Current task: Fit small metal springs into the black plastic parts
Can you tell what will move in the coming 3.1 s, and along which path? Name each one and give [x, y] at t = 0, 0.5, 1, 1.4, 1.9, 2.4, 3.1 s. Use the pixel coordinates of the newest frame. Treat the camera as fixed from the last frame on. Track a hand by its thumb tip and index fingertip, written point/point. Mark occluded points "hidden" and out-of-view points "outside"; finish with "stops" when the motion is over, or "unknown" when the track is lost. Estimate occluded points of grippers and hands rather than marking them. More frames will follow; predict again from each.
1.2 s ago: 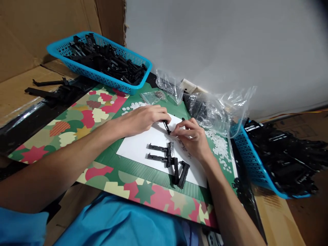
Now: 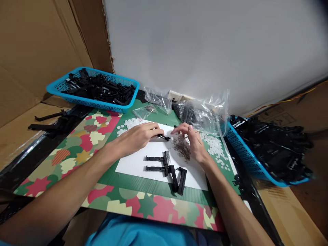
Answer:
long black plastic part: [162, 137] [164, 138] [165, 138] [165, 138] [167, 137] [170, 129] hidden
left hand: [152, 134]/[165, 135] [159, 138]/[166, 138] [156, 136]/[165, 139] [158, 137]/[165, 138] [161, 137]/[167, 135] [164, 131]/[163, 125] [164, 136]/[166, 130]
right hand: [190, 125]/[174, 133] [181, 128]/[175, 135] [179, 130]/[175, 139] [178, 131]/[175, 142] [180, 132]/[174, 137] [180, 132]/[175, 130] outside

